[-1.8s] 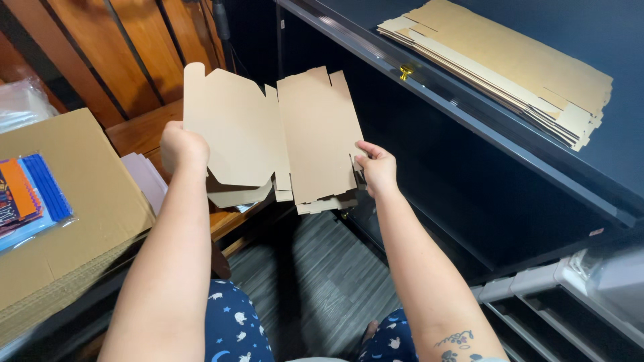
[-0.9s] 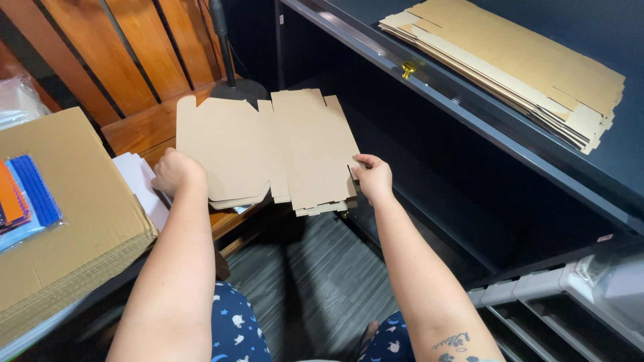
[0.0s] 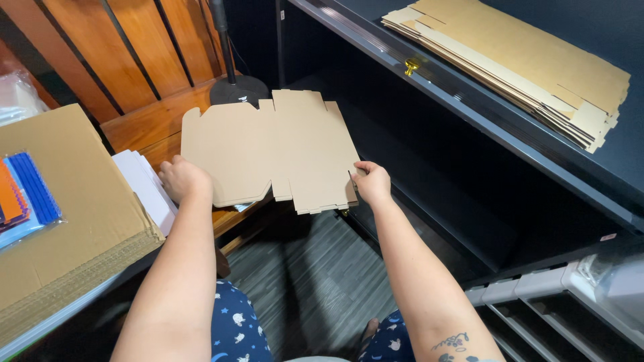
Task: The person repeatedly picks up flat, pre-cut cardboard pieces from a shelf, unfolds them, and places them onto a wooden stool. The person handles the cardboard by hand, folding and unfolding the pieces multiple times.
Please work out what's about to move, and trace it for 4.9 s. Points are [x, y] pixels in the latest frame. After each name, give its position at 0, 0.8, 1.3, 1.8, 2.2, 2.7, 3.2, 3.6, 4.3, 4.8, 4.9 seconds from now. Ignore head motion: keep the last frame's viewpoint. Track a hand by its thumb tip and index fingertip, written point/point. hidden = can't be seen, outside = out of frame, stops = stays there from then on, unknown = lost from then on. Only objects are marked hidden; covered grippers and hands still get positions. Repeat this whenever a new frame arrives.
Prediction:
flat die-cut cardboard box blank: [513, 61] [513, 61] [513, 61] [513, 61] [513, 61] [513, 61] [513, 61] [522, 44] [527, 23] [517, 48] [517, 48]
left hand: [179, 169]/[182, 165] [184, 172]/[185, 169] [188, 174]/[187, 172] [231, 128]/[219, 112] [403, 78]/[409, 62] [476, 97]/[482, 76] [483, 101]/[487, 78] [484, 104]/[486, 80] [488, 99]/[505, 77] [474, 66]/[465, 63] [468, 64]/[455, 63]
right hand: [353, 175]/[357, 164] [351, 178]/[357, 168] [350, 179]/[356, 170] [396, 142]/[397, 124] [554, 98]/[556, 87] [546, 106]/[554, 99] [534, 110]/[552, 89] [537, 104]/[549, 94] [587, 56]/[580, 51] [529, 86]/[536, 79] [514, 96]/[529, 82]

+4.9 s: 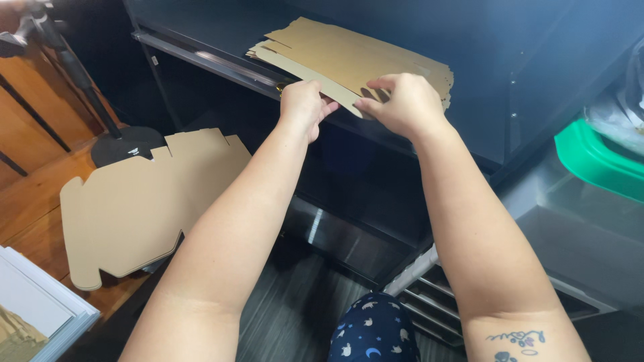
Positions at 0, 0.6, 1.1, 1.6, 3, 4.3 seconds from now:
flat die-cut cardboard box blank: [350, 62] [352, 64] [334, 63] [244, 69] [161, 184] [174, 199]
left hand: [318, 82]/[313, 81] [328, 99]/[316, 93] [304, 101]/[294, 93] [182, 130]/[182, 125] [11, 198]/[27, 200] [92, 229]/[72, 227]
right hand: [361, 101]/[370, 88] [380, 99]/[373, 93] [381, 69]/[369, 61] [315, 42]/[292, 23] [266, 169]/[263, 162] [272, 196]/[277, 187]

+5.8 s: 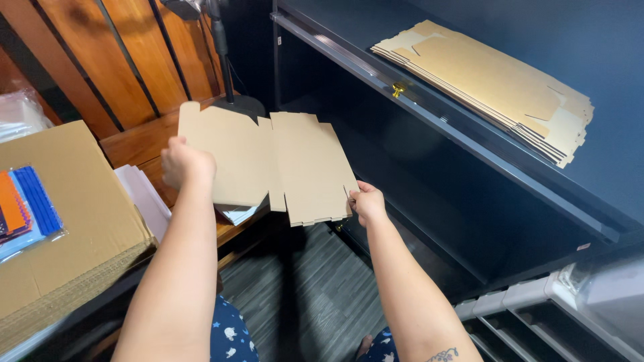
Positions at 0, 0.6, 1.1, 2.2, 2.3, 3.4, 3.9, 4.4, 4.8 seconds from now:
flat die-cut cardboard box blank: [270, 166] [311, 156] [328, 164] [313, 183] [310, 180] [244, 170] stops
left hand: [178, 134]/[177, 140] [312, 143]/[313, 118] [363, 188]/[366, 188] [281, 213]/[255, 227] [290, 211]/[272, 223] [196, 199]/[173, 207] [240, 227]/[235, 229] [275, 188]/[268, 175] [283, 196]/[262, 176]
right hand: [348, 190]/[353, 182] [350, 196]/[352, 186] [355, 195]/[353, 194] [335, 201]/[338, 194] [335, 202]/[338, 194] [256, 192]/[265, 188] [259, 202]/[266, 207] [290, 209]/[291, 203] [393, 245]/[395, 239]

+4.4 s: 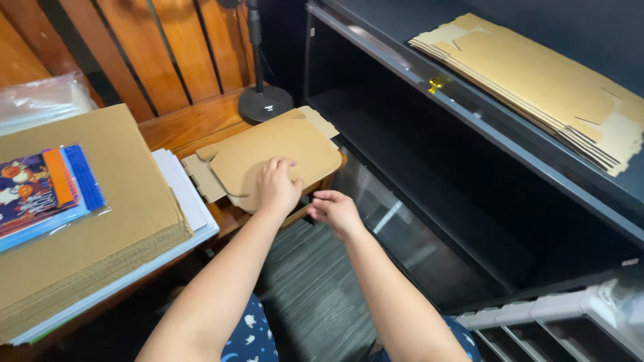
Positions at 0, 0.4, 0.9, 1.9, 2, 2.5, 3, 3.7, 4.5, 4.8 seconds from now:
left hand: [300, 179]/[294, 165] [308, 188]/[288, 167] [311, 190]/[288, 162] stops
right hand: [313, 200]/[314, 196] [415, 244]/[417, 238] [416, 231]/[414, 226] [549, 125]/[570, 120] [549, 124]/[570, 119] [549, 125]/[570, 120] [544, 128]/[570, 118] [543, 127]/[577, 116] stops

